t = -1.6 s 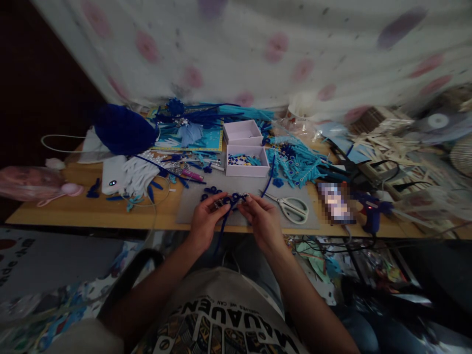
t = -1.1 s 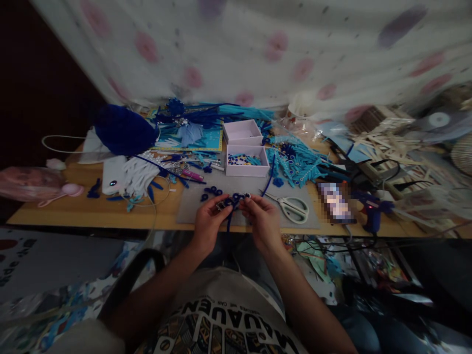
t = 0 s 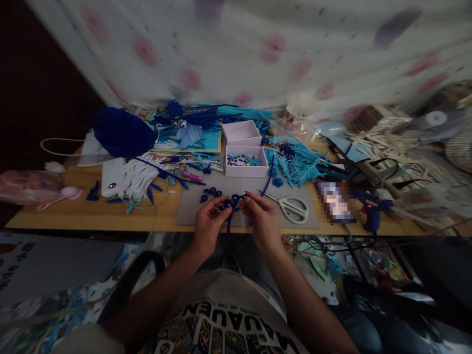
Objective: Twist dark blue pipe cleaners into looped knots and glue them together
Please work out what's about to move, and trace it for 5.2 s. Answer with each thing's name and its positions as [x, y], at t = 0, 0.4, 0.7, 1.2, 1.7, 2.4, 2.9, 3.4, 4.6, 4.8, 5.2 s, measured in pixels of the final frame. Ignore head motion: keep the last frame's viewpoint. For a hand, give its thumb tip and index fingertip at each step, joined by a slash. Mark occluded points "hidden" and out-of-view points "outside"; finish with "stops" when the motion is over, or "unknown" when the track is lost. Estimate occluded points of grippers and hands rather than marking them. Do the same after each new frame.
looped dark blue pipe cleaner ornament: [233, 203] [233, 203] [234, 202] [230, 201] [229, 203] [230, 206] [231, 208] [232, 211] [231, 213] [231, 213] [232, 209]
left hand: [234, 207]/[227, 196] [234, 208]/[227, 197] [233, 207]/[227, 197] [237, 205]/[229, 194] [237, 206]/[232, 195] [237, 211]/[234, 200] [241, 216]/[237, 201] [236, 205]/[233, 200] [237, 205]/[230, 201] [238, 206]/[230, 202] [239, 212]/[236, 201]
right hand: [245, 197]/[246, 192] [244, 198]/[245, 193] [245, 197]/[247, 192] [243, 198]/[246, 194] [241, 203]/[244, 197] [242, 208]/[240, 204] [244, 211]/[243, 207] [242, 211]/[241, 207] [240, 214]/[235, 207] [244, 211]/[243, 208] [243, 214]/[242, 208]

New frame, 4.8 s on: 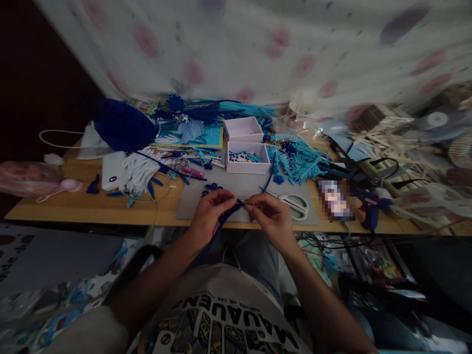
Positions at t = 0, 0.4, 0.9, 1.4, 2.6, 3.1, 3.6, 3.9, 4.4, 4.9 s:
looped dark blue pipe cleaner ornament: [233, 207] [234, 203] [234, 205] [234, 210] [234, 207] [231, 185] [229, 180] stops
left hand: [240, 201]/[233, 197] [241, 207]/[238, 197] [242, 208]/[239, 197] [241, 203]/[237, 197] [241, 198]/[235, 193] [232, 174]/[234, 175] [235, 177]/[237, 169] [235, 179]/[236, 170] [236, 181]/[236, 172] [237, 183]/[236, 172]
right hand: [246, 206]/[245, 203] [245, 208]/[244, 203] [246, 210]/[244, 203] [245, 211]/[242, 206] [244, 204]/[242, 199] [241, 185]/[239, 181] [240, 178]/[239, 175] stops

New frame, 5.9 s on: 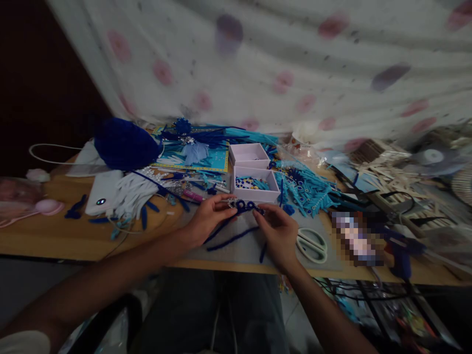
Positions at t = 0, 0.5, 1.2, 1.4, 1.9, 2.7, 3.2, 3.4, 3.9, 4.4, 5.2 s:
looped dark blue pipe cleaner ornament: [240, 206] [244, 215] [241, 217] [242, 213] [244, 213] [243, 214] [245, 215] [247, 218] [247, 215] stops
left hand: [239, 210]/[237, 197] [241, 222]/[241, 209] [236, 221]/[241, 206] [241, 210]/[242, 206] [244, 214]/[241, 210] [244, 209]/[242, 210] [245, 209]/[241, 211] [246, 211]/[243, 210] [243, 213]/[244, 208] [246, 219]/[241, 215] [243, 214]/[239, 214]
right hand: [255, 212]/[257, 207] [252, 208]/[247, 197] [240, 210]/[234, 206] [241, 206]/[239, 202] [242, 204]/[242, 201] [242, 207]/[242, 207] [242, 203]/[247, 207] [241, 205]/[247, 209] [245, 204]/[242, 207] [242, 208]/[237, 204] [244, 208]/[241, 202]

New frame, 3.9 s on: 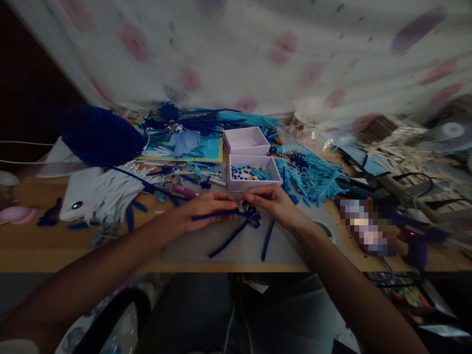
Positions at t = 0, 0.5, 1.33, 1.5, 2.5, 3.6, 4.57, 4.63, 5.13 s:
right hand: [242, 200]/[239, 203] [239, 205]/[233, 200] [241, 204]/[237, 197] [242, 202]/[238, 196] [242, 199]/[240, 194] [241, 200]/[241, 191] stops

